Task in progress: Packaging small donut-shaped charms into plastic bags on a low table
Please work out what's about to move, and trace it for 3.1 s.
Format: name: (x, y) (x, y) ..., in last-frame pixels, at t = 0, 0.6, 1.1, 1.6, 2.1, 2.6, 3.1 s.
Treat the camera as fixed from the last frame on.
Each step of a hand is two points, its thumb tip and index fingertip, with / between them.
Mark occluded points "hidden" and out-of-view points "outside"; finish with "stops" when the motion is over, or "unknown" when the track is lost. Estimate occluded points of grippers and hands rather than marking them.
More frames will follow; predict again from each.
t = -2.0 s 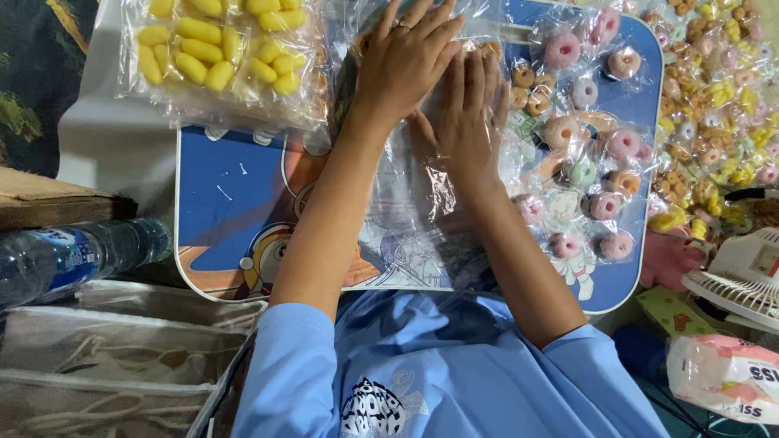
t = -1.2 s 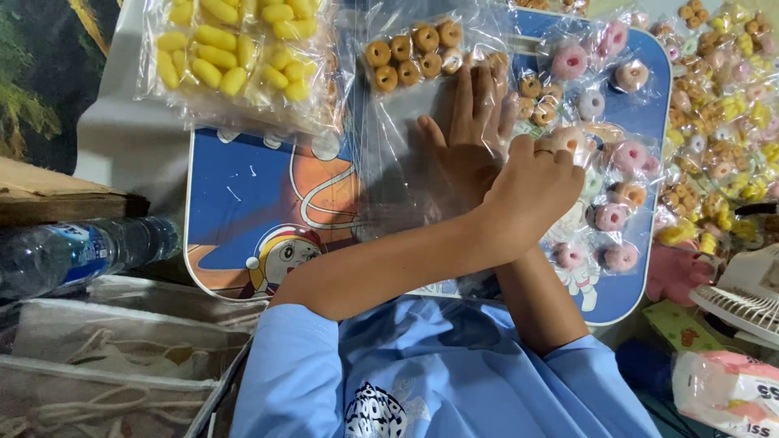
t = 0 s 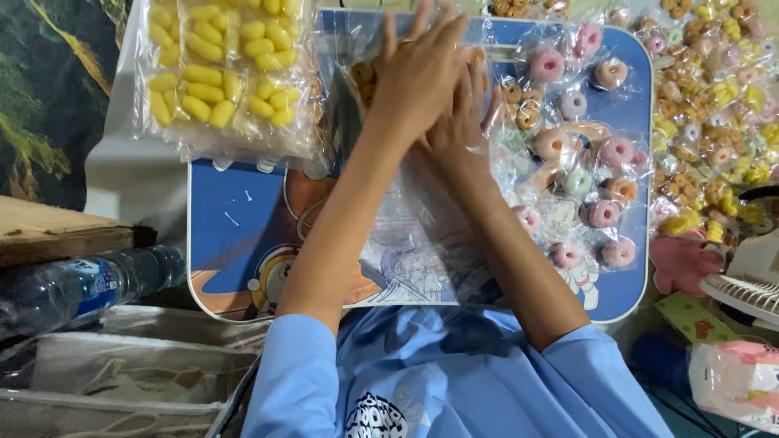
left hand: (470, 52)/(469, 13) (433, 52)/(434, 15) (447, 67)/(457, 40) (445, 68)/(459, 37) (445, 71)/(459, 36) (446, 73)/(460, 38) (459, 73)/(470, 40)
right hand: (410, 115)/(440, 67) (407, 110)/(447, 57) (409, 116)/(446, 63) (413, 141)/(461, 87) (413, 149)/(456, 94) (413, 142)/(456, 90) (417, 140)/(462, 86)

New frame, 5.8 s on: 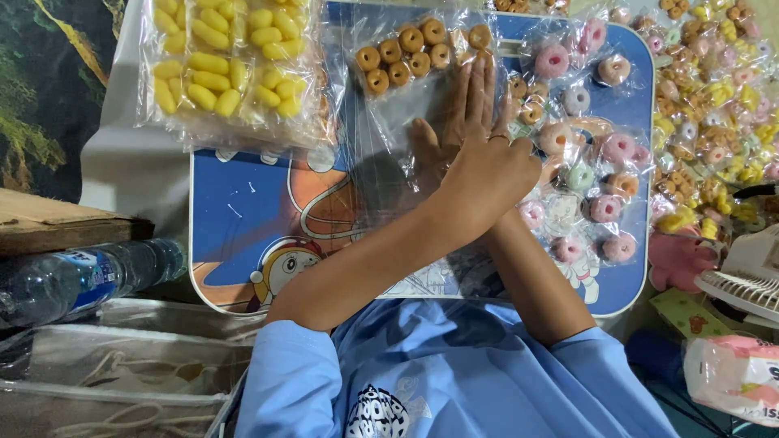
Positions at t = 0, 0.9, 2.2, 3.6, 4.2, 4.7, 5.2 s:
packet of four brown donut charms: (470, 45) (465, 29) (471, 31) stops
packet of four brown donut charms: (526, 100) (526, 100) (526, 100) (526, 100) (530, 108) (542, 117) (576, 89)
left hand: (502, 156)/(511, 177) (515, 167)/(522, 183) (451, 64)/(463, 37) (453, 75)/(470, 41) (454, 77)/(474, 47) (450, 78)/(479, 42) (463, 79)/(460, 54)
right hand: (411, 117)/(468, 68) (409, 94)/(462, 44) (420, 102)/(460, 53) (517, 221)/(480, 205) (542, 133)/(530, 75) (546, 118)/(557, 74) (593, 80)/(625, 51)

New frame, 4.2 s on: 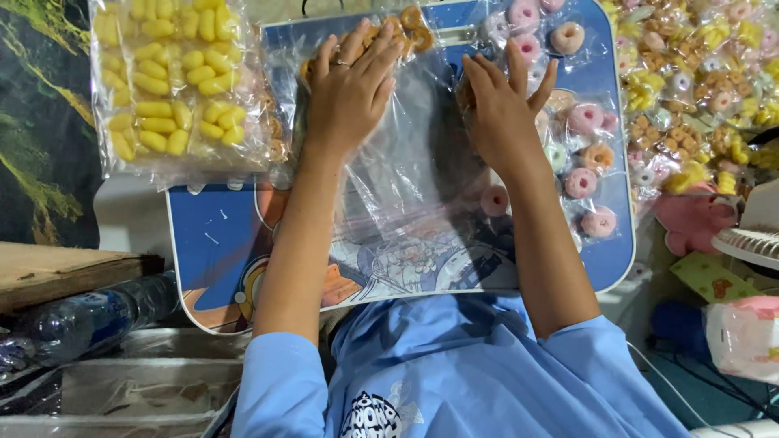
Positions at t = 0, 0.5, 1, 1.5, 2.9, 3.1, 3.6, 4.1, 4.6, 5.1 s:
packet of four brown donut charms: (477, 90) (488, 97) (504, 64) (454, 78) (415, 68) (413, 67) (422, 83) (424, 92) stops
left hand: (390, 74)/(402, 40) (388, 75)/(405, 35) (396, 74)/(384, 51) (427, 98)/(419, 61) (392, 96)/(390, 85) (386, 95)/(390, 82) (396, 101)/(398, 93) (396, 101)/(397, 92) (399, 103)/(401, 88) (382, 108)/(394, 65)
right hand: (493, 113)/(466, 58) (492, 97)/(488, 52) (516, 53)/(536, 18) (476, 73)/(492, 37) (446, 89)/(452, 69) (445, 92)/(449, 73) (451, 87)/(453, 83) (452, 87)/(452, 80) (444, 93)/(449, 65) (448, 99)/(452, 100)

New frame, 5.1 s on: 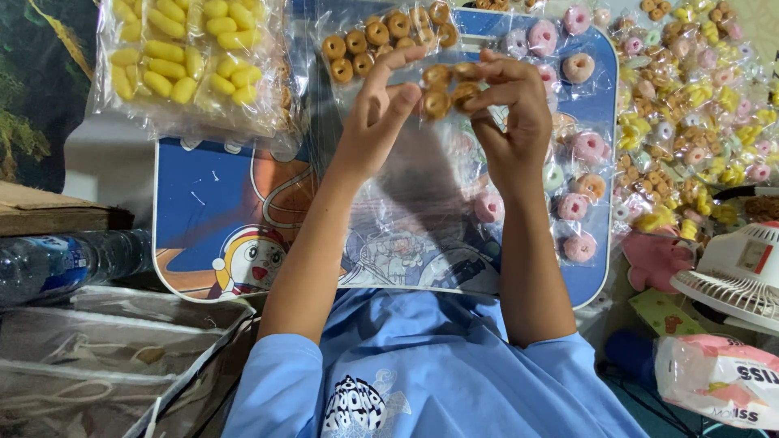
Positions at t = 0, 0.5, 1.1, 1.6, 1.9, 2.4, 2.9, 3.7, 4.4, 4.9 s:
packet of four brown donut charms: (450, 90) (426, 66) (437, 76) (438, 76) (437, 76) (437, 77) (437, 84) (457, 83) (436, 72) (440, 67)
left hand: (411, 93)/(424, 56) (412, 87)/(386, 32) (441, 109)/(415, 42) (441, 110)/(418, 41) (438, 109)/(419, 41) (433, 108)/(418, 44) (422, 93)/(422, 73) (417, 92)/(420, 58) (417, 87)/(408, 55) (420, 89)/(417, 77)
right hand: (469, 100)/(475, 100) (466, 98)/(484, 56) (450, 102)/(464, 83) (458, 96)/(466, 88) (462, 94)/(470, 84) (472, 88)/(475, 84) (458, 97)/(463, 81) (480, 98)/(474, 89) (456, 96)/(477, 62) (461, 91)/(486, 61)

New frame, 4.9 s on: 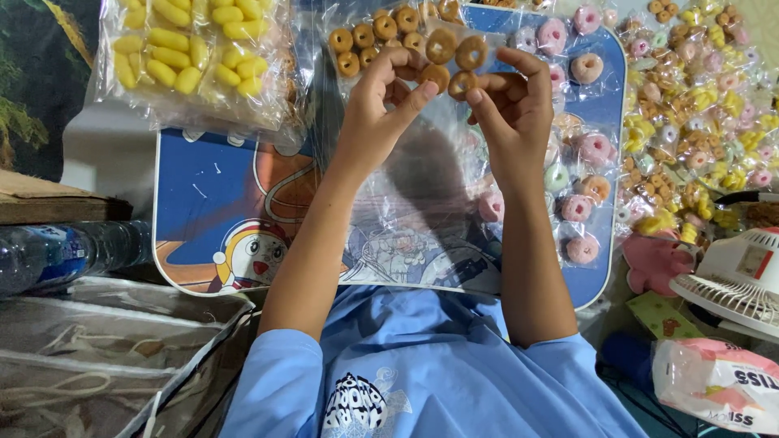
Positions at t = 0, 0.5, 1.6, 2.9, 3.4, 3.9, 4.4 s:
packet of four brown donut charms: (452, 64) (459, 66) (456, 86) (453, 83) (453, 87) (458, 68) (499, 61)
left hand: (432, 86)/(428, 73) (430, 85)/(426, 84) (428, 83)/(428, 80) (434, 90)/(429, 87) (446, 104)/(437, 107) (439, 95)/(432, 74) (441, 144)/(426, 79)
right hand: (472, 89)/(498, 59) (475, 87)/(504, 53) (483, 87)/(508, 59) (483, 86)/(498, 67) (480, 86)/(491, 66) (476, 87)/(495, 50) (501, 79)/(534, 42)

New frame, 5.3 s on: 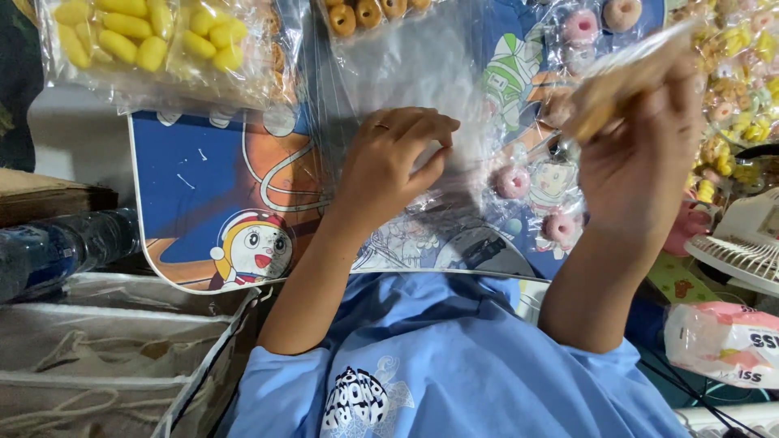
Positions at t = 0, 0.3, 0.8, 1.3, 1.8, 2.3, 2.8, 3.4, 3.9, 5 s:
large clear plastic bag: (402, 85) (405, 81) (404, 80) (407, 73) (409, 71) (404, 67) (404, 67) (403, 67) (404, 67) (401, 61)
packet of four brown donut charms: (615, 95) (494, 201) (452, 163) (442, 82) (447, 40) (454, 5) outside outside outside outside
left hand: (443, 148)/(451, 136) (451, 145)/(449, 142) (461, 151)/(456, 146) (464, 149)/(457, 149) (458, 149)/(456, 147) (457, 151)/(457, 150) (459, 151)/(457, 151) (458, 151)/(457, 150) (458, 149)/(458, 148) (463, 152)/(461, 154)
right hand: (646, 98)/(643, 53) (526, 194)/(508, 166) (470, 185)/(467, 134) (470, 109)/(444, 95) (454, 71)/(451, 44) (453, 40)/(464, 27) (470, 26)/(454, 16) (467, 30)/(475, 4) (441, 70)/(466, 23) (370, 50)/outside

